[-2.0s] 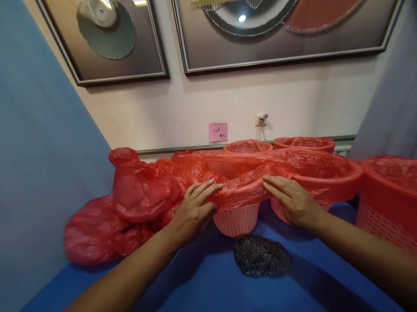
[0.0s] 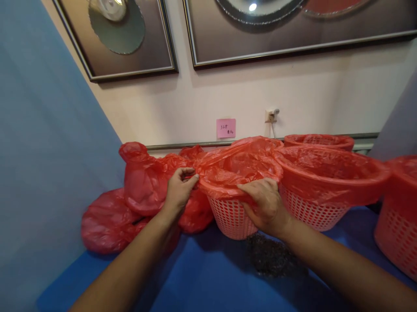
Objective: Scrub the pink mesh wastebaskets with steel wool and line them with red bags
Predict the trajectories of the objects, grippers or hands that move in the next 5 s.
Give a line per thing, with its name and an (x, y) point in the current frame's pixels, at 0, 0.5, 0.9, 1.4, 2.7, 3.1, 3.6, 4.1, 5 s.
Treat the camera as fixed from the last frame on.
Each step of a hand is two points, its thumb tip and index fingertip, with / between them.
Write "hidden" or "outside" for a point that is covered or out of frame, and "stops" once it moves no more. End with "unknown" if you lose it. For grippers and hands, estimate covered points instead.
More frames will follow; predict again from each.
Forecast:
red plastic bin liner: (237, 167) (237, 170) (237, 166) (238, 169) (230, 175) (231, 173) (227, 175) (227, 174) (232, 173)
left hand: (203, 175)/(194, 172) (198, 174)/(198, 178) (199, 176)/(199, 177) (207, 170)/(200, 172) (182, 179)/(182, 181) (199, 199)/(196, 195) (189, 188)/(186, 193) (193, 188)/(191, 186) (201, 189)/(195, 193)
right hand: (246, 199)/(239, 190) (247, 220)/(245, 213) (221, 190)/(220, 188) (240, 195)/(241, 193) (250, 199)/(251, 193) (252, 196)/(251, 189) (248, 199)/(247, 179) (249, 196)/(245, 195) (259, 198)/(256, 198)

